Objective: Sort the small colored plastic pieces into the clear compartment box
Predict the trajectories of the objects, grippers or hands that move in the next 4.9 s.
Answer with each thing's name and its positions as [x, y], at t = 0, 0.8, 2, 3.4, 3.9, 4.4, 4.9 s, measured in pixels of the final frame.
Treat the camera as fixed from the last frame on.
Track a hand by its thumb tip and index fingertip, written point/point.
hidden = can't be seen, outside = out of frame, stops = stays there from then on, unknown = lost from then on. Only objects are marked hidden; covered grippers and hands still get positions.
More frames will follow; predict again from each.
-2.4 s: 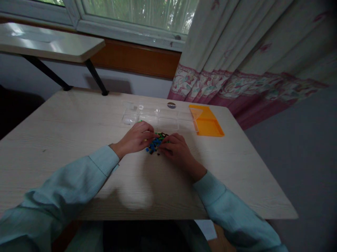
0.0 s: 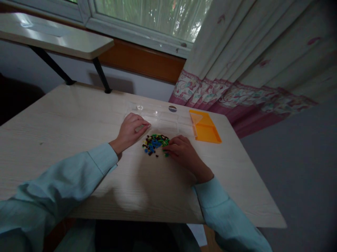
small green plastic piece: hidden hidden [162, 140] [162, 140] [145, 120] stops
left hand: [149, 127]/[149, 125] [142, 121]/[142, 120] [156, 142]/[161, 140] [156, 143]/[161, 138] [145, 123]/[144, 120] stops
right hand: [168, 151]/[164, 149] [164, 150]/[162, 151] [164, 144]/[162, 143] [165, 144]/[160, 141] [169, 145]/[169, 145] [165, 148]/[168, 146] [167, 146]/[167, 148]

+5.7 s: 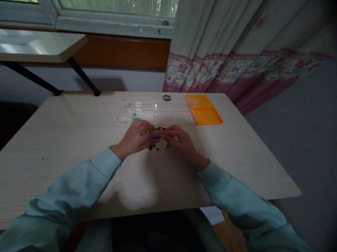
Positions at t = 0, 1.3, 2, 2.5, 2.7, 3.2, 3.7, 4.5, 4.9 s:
small green plastic piece: [161, 134] [139, 116] [140, 115] [140, 115] [140, 115] hidden hidden hidden hidden
green plastic brick: hidden hidden hidden [160, 137] [159, 137] [143, 115] [144, 117] [138, 112] [138, 111]
left hand: [156, 141]/[161, 133] [138, 117]/[136, 115] [135, 117]/[138, 113] [156, 140]/[159, 135] [155, 140]/[158, 136] [140, 118]/[139, 118] [142, 120]/[141, 119] [135, 115]/[135, 114] [135, 115]/[134, 113]
right hand: [163, 136]/[159, 136] [170, 135]/[169, 134] [169, 134]/[168, 134] [164, 136]/[162, 136] stops

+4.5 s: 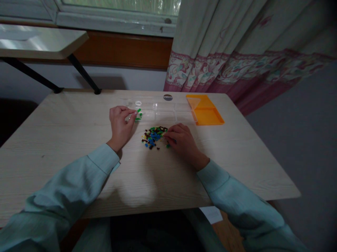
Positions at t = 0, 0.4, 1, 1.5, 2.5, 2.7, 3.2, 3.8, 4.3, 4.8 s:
small green plastic piece: hidden hidden hidden [161, 136] [160, 135] [155, 130] [146, 118] hidden hidden hidden
left hand: [136, 114]/[136, 113] [136, 114]/[135, 112] [135, 114]/[137, 111] [155, 139]/[159, 133] [155, 140]/[158, 136] [150, 128]/[150, 125] [145, 120]/[143, 118] [137, 117]/[135, 116] [137, 117]/[139, 115] [155, 135]/[160, 130]
right hand: [166, 137]/[164, 137] [165, 137]/[163, 137] [166, 137]/[163, 137] [165, 137]/[162, 136] [164, 136]/[161, 136] [171, 130]/[169, 130] [165, 133]/[162, 131] stops

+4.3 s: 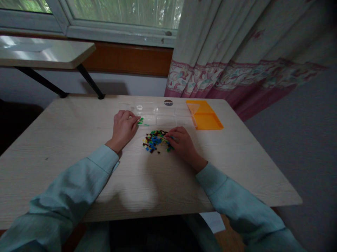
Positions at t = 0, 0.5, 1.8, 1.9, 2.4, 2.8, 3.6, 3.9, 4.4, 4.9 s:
small green plastic piece: [165, 136] [163, 135] [139, 117] [139, 117] hidden hidden hidden hidden hidden hidden
left hand: [138, 121]/[141, 119] [156, 139]/[161, 134] [137, 119]/[137, 118] [137, 119]/[137, 118] [138, 119]/[137, 119] [138, 119]/[137, 119] [137, 120]/[138, 118] [137, 119]/[138, 117] [160, 144]/[163, 137] [155, 139]/[157, 134]
right hand: [167, 137]/[165, 137] [166, 137]/[165, 137] [173, 138]/[174, 139] [173, 139]/[174, 140] [173, 139]/[171, 138] [173, 139]/[171, 139] [172, 136]/[171, 137] [174, 135]/[173, 135] [164, 140]/[165, 141] [166, 138]/[165, 139]

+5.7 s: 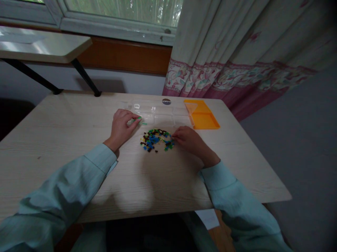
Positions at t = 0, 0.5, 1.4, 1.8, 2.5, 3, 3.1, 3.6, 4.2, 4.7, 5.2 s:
left hand: [140, 120]/[139, 119] [140, 120]/[139, 119] [138, 119]/[138, 119] [151, 134]/[154, 131] [156, 139]/[159, 137] [146, 126]/[147, 125] [142, 121]/[141, 121] stops
right hand: [175, 138]/[171, 139] [175, 140]/[172, 141] [176, 136]/[175, 137] [166, 135]/[166, 136] [160, 140]/[160, 140] [168, 136]/[166, 136] [169, 139]/[166, 138] [167, 144]/[163, 143] [155, 153]/[150, 154] [155, 153]/[152, 153] [156, 154]/[157, 156]

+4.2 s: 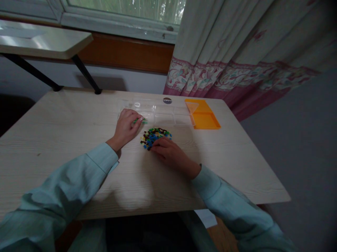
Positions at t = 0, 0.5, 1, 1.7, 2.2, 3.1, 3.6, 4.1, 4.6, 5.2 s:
left hand: [143, 120]/[143, 120] [143, 120]/[142, 120] [142, 120]/[143, 120] [143, 120]/[142, 121] [143, 120]/[143, 121] [143, 121]/[143, 121] [140, 119]/[141, 117] [151, 131]/[155, 125] [158, 142]/[159, 136] [158, 138]/[157, 134]
right hand: [155, 152]/[150, 153] [155, 152]/[152, 152] [156, 153]/[157, 155] [164, 138]/[167, 145] [165, 138]/[167, 146] [165, 147]/[165, 145] [165, 139]/[167, 140] [165, 134]/[168, 136] [161, 134]/[163, 139] [160, 134]/[159, 140]

